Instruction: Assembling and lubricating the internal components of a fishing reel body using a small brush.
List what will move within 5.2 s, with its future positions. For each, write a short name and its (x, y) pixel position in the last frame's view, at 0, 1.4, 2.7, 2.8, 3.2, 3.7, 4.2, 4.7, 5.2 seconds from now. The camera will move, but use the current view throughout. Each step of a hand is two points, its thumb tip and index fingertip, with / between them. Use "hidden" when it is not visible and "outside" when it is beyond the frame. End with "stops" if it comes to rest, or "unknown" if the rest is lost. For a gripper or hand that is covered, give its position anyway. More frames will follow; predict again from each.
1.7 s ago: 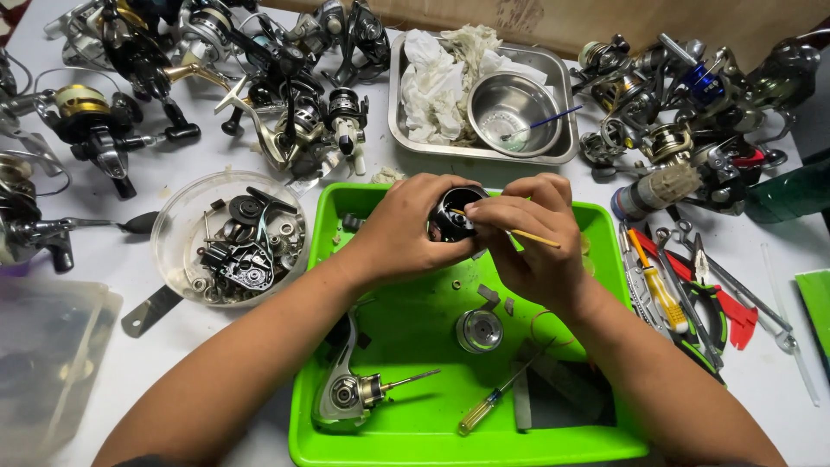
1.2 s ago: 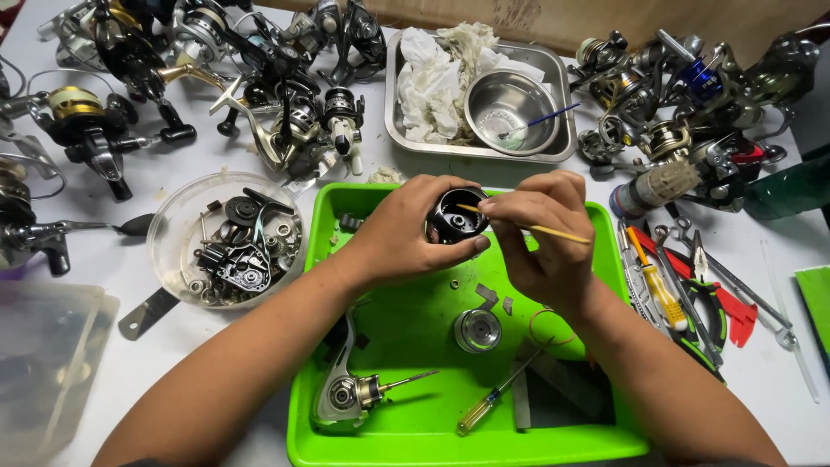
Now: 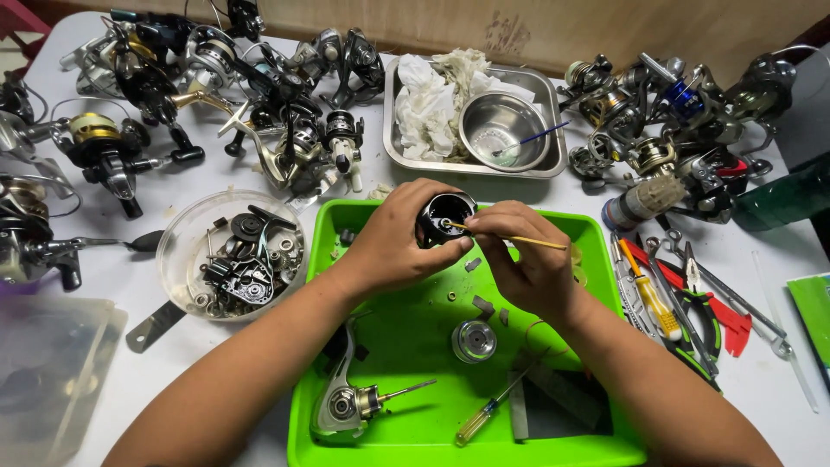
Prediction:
thin yellow wooden brush: (508, 236) (497, 242) (488, 244) (494, 241) (485, 245) (490, 242) (492, 242) (488, 241) (489, 249)
right hand: (474, 230)/(467, 227) (469, 229)/(460, 228) (462, 232)/(454, 228) (466, 231)/(460, 228) (460, 234)/(451, 231) stops

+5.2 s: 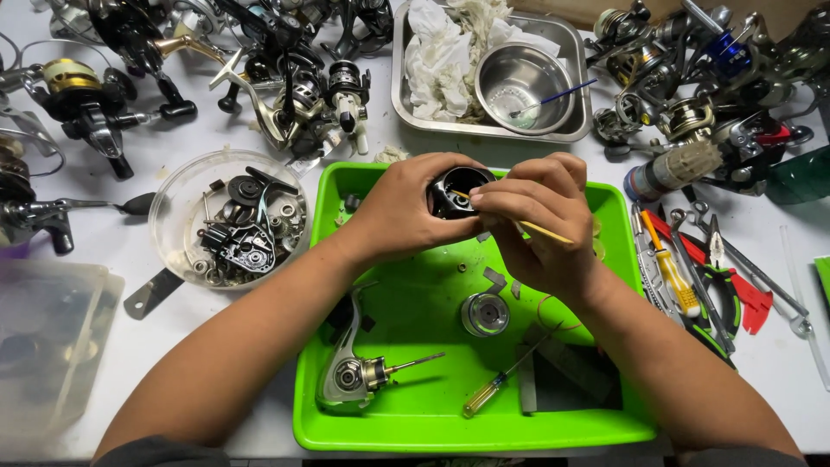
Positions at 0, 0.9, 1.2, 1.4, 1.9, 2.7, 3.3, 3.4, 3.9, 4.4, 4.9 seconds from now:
black reel rotor: (456, 192) (481, 177) (469, 189) (468, 187) (463, 185) stops
thin yellow wooden brush: (512, 218) (553, 205) (539, 204) (550, 194) (531, 208) (517, 204) (515, 205) (517, 204) (528, 203) stops
left hand: (489, 225)/(484, 170) (517, 213)/(512, 146) (500, 222)/(497, 168) (499, 223)/(494, 167) (496, 217)/(492, 166) stops
right hand: (481, 207)/(470, 200) (513, 192)/(507, 186) (502, 194)/(494, 188) (514, 186)/(506, 181) (490, 198)/(488, 190) (491, 191)/(479, 184) (486, 194)/(480, 187) (488, 195)/(480, 191) (495, 192)/(488, 185) stops

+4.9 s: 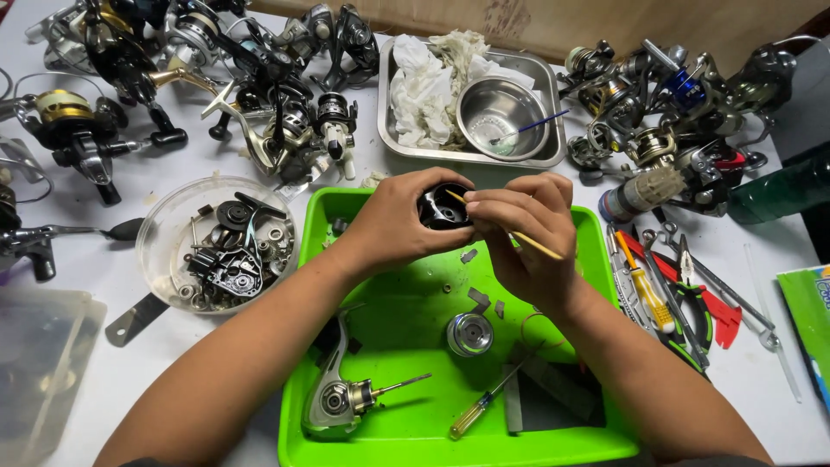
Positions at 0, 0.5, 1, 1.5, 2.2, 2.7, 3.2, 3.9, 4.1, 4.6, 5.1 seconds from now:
thin yellow wooden brush: (503, 226) (502, 229) (494, 232) (494, 230) (495, 232) (489, 241) (494, 231) (501, 229) (495, 228) (517, 221) (591, 177)
right hand: (471, 217)/(470, 208) (469, 218)/(467, 211) (470, 221)/(458, 213) (469, 219)/(461, 213) (467, 223)/(457, 218) (464, 227)/(454, 221) (469, 219)/(461, 214) (476, 211)/(463, 213) (469, 215)/(459, 217) (490, 213)/(478, 207) (579, 175)/(561, 165)

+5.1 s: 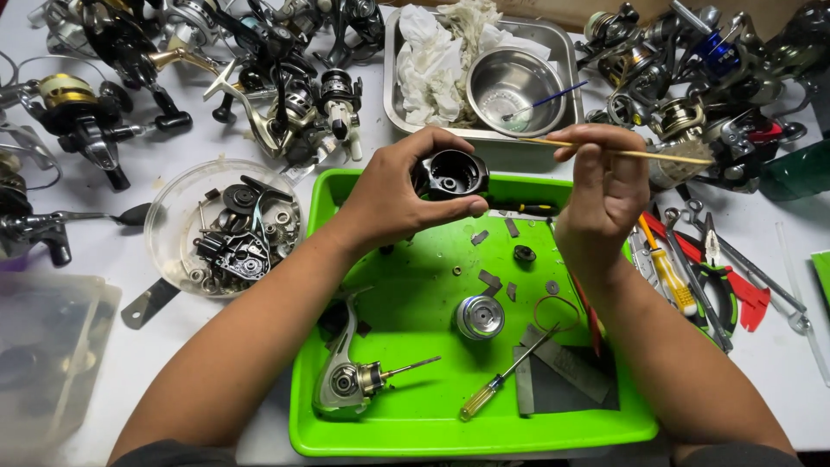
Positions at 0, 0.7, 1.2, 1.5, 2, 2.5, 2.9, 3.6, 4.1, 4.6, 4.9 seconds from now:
black reel rotor: (451, 175) (450, 172) (456, 181) (443, 192) (439, 190) (437, 188) (435, 187) (444, 185) (441, 184) stops
thin yellow wooden brush: (610, 150) (721, 177) (653, 184) (649, 197) (643, 198) (641, 197) (637, 198) (635, 199) stops
left hand: (480, 210)/(471, 150) (485, 199)/(466, 144) (497, 208)/(479, 148) (474, 221)/(461, 165) (469, 220)/(457, 164) (466, 217)/(458, 161) (466, 217)/(458, 158) (474, 221)/(464, 162) (470, 221)/(461, 161) (473, 222)/(462, 161) (470, 217)/(462, 139)
right hand: (596, 149)/(577, 139) (668, 181)/(655, 174) (622, 186)/(611, 179) (627, 197)/(615, 193) (622, 198)/(609, 194) (620, 196)/(606, 192) (619, 196)/(603, 193) (618, 198)/(604, 193) (616, 201)/(604, 197) stops

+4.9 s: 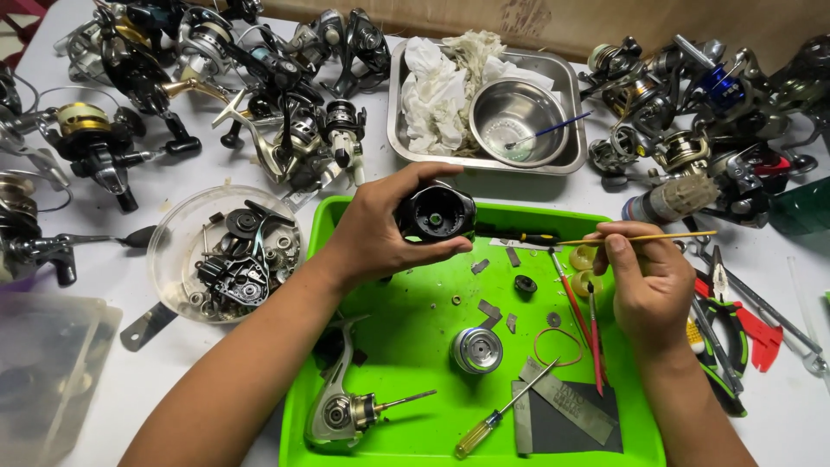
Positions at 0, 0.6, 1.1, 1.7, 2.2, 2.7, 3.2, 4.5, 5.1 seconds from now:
thin yellow wooden brush: (633, 239) (664, 239) (569, 180) (496, 225) (501, 226) (507, 230) (504, 237) (493, 246) (507, 241)
left hand: (466, 252)/(459, 174) (466, 251)/(454, 195) (466, 247)/(450, 200) (467, 249)/(450, 205) (465, 244)/(449, 200) (466, 245)/(448, 202) (466, 262)/(451, 210) stops
right hand: (615, 237)/(601, 232) (633, 233)/(625, 226) (521, 191)/(518, 168) (465, 222)/(458, 215) (475, 219)/(465, 216) (478, 221)/(468, 222) (474, 229)/(465, 229) (468, 238)/(458, 234) (477, 233)/(469, 234)

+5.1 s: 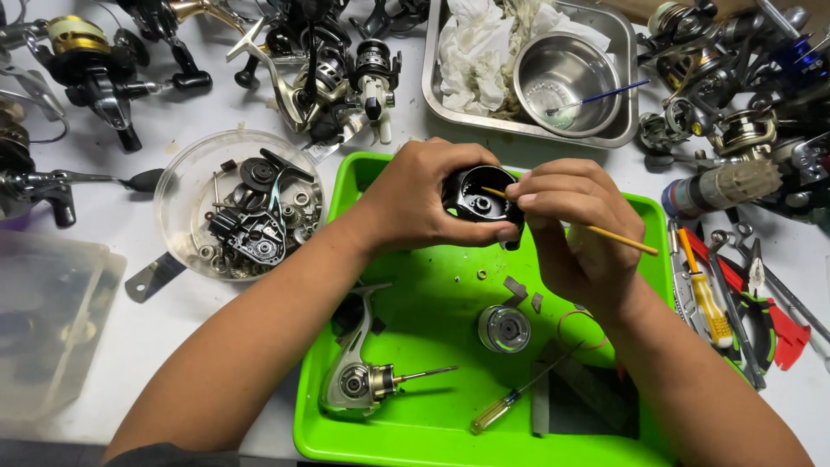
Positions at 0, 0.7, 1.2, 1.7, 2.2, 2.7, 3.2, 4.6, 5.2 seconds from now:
black reel rotor: (481, 197) (479, 180) (474, 186) (480, 185) (479, 187) (482, 187) (483, 186) (489, 191) (490, 193)
thin yellow wooden brush: (568, 219) (549, 209) (541, 210) (546, 207) (552, 211) (560, 211) (563, 204) (570, 194) (574, 186)
left hand: (511, 236)/(497, 184) (513, 217)/(506, 157) (507, 236)/(499, 168) (508, 232)/(499, 168) (509, 238)/(503, 169) (514, 243)/(507, 169) (515, 239)/(507, 169) (512, 227)/(499, 170) (509, 226)/(498, 171)
right hand: (533, 207)/(522, 207) (522, 197)/(511, 196) (519, 201)/(506, 196) (520, 195)/(513, 195) (525, 200)/(514, 200) (531, 200)/(523, 198) (534, 188)/(524, 189) (541, 181)/(535, 185) (545, 178)/(538, 183)

